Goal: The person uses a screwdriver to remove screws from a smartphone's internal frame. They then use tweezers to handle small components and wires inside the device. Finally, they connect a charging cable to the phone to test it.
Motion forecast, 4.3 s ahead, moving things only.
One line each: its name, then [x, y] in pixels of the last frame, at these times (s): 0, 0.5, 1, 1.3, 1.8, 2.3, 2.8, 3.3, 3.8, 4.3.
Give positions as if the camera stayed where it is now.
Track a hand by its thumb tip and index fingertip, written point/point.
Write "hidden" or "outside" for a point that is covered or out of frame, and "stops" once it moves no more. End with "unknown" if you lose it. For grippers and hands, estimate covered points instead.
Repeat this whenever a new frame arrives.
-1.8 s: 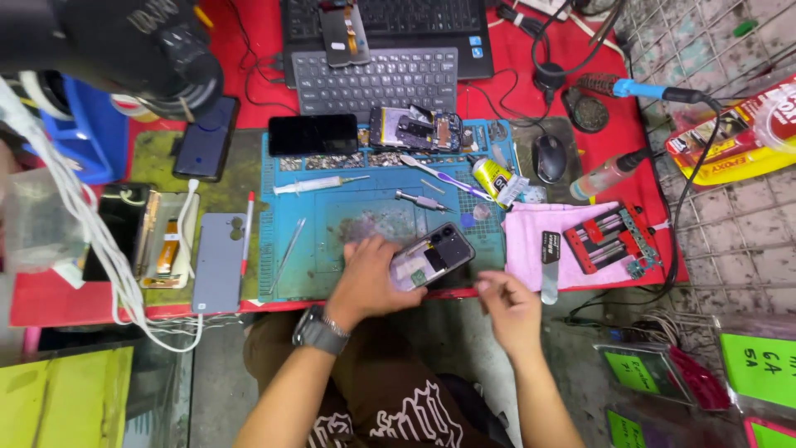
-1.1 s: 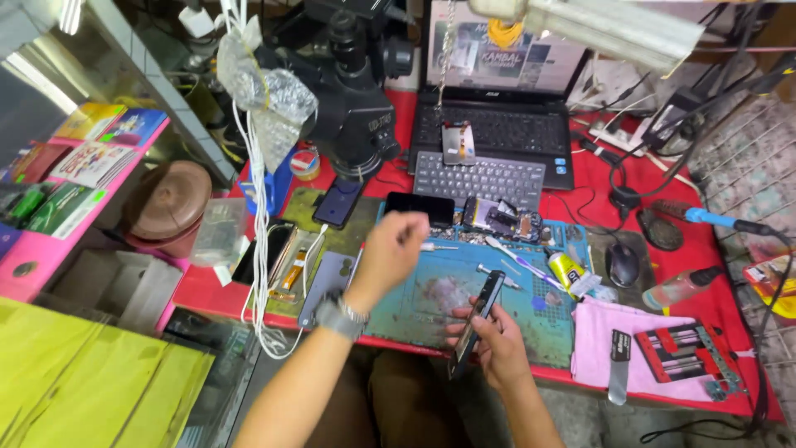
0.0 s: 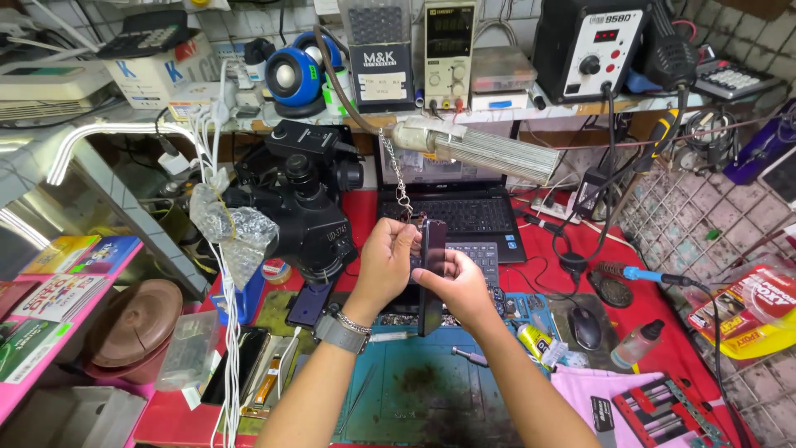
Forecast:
black smartphone with exposed back: [432, 276] [433, 273] [437, 258] [437, 260] [432, 265] [459, 345] [479, 416] [476, 411] stops
left hand: [409, 225]/[414, 236] [408, 226]/[407, 235] [406, 225]/[404, 237] [406, 227]/[406, 242] [401, 228]/[402, 240] [430, 331]/[431, 328] [453, 403]/[450, 403] [449, 391]/[449, 400] [449, 387]/[450, 391] [436, 390]/[434, 390]
right hand: [416, 272]/[432, 255] [412, 271]/[429, 253] [401, 269]/[451, 244] [400, 265]/[452, 248] [398, 272]/[444, 251] [435, 362]/[476, 327] [456, 434]/[498, 396] [455, 426]/[491, 391] [456, 423]/[491, 391] [456, 420]/[491, 392]

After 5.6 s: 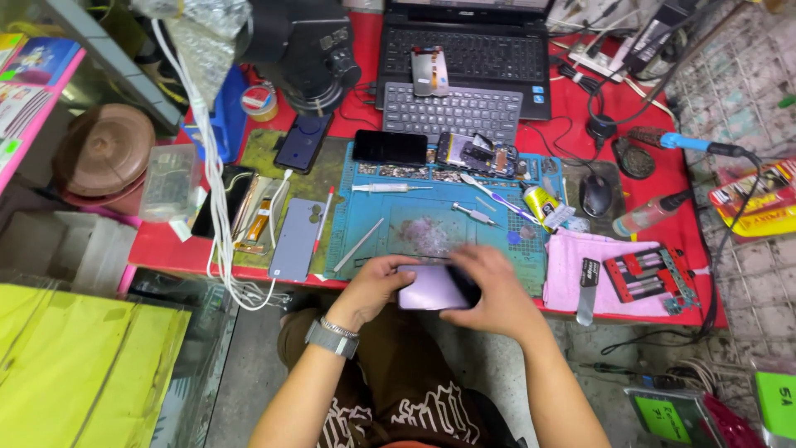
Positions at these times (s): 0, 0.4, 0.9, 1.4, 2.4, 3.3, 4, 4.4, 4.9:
black smartphone with exposed back: [437, 286] [436, 244] [452, 243] [433, 254] [461, 257] [453, 246] [451, 247] [441, 245] [441, 245]
blue pry pick: [512, 235] [512, 235] [514, 240] [508, 247] [504, 254] [491, 247] [488, 248] [482, 246] [482, 245]
left hand: [414, 274]/[419, 259] [445, 284]/[442, 256] [445, 249]/[441, 228] [419, 260]/[424, 244] [458, 261]/[461, 250] [446, 251]/[449, 245] [441, 247]/[446, 242] [434, 247]/[434, 243] [434, 247]/[434, 244]
right hand: [443, 317]/[448, 255] [522, 243]/[529, 228] [509, 247]/[516, 239] [504, 251]/[505, 243] [501, 260]/[504, 250] [489, 249]/[485, 247] [491, 250]/[486, 250] [484, 251]/[480, 251] [481, 250]/[479, 250]

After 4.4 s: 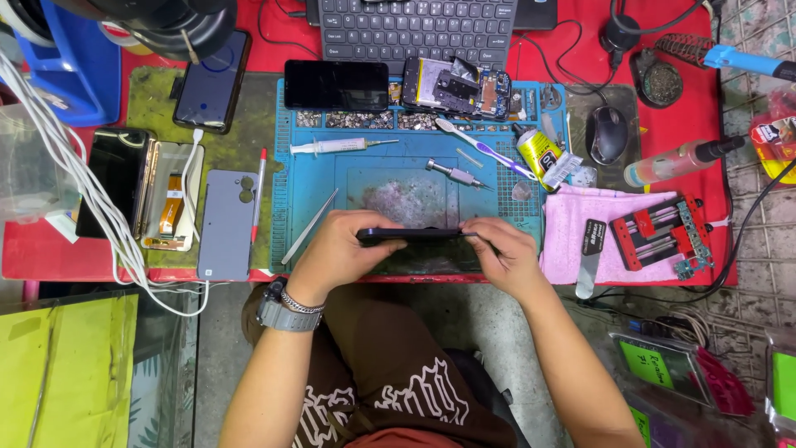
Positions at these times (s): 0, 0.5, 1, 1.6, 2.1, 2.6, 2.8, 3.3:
black smartphone with exposed back: [410, 234] [411, 233] [413, 225] [401, 225] [453, 241] [484, 247] [496, 244] [511, 251]
blue pry pick: [464, 231] [464, 231] [463, 229] [421, 227] [481, 242] [522, 253] [535, 252] [533, 258]
left hand: [401, 243]/[400, 239] [400, 241]/[400, 239] [402, 233]/[405, 225] [410, 237]/[410, 231] [454, 252]/[468, 233] [480, 251]/[488, 247] [495, 247]/[502, 248] [510, 254]/[517, 259]
right hand: [467, 233]/[462, 233] [463, 234]/[461, 233] [464, 228]/[459, 225] [420, 222]/[416, 220] [481, 236]/[481, 229] [522, 252]/[520, 250] [530, 244]/[528, 240] [531, 251]/[531, 245]

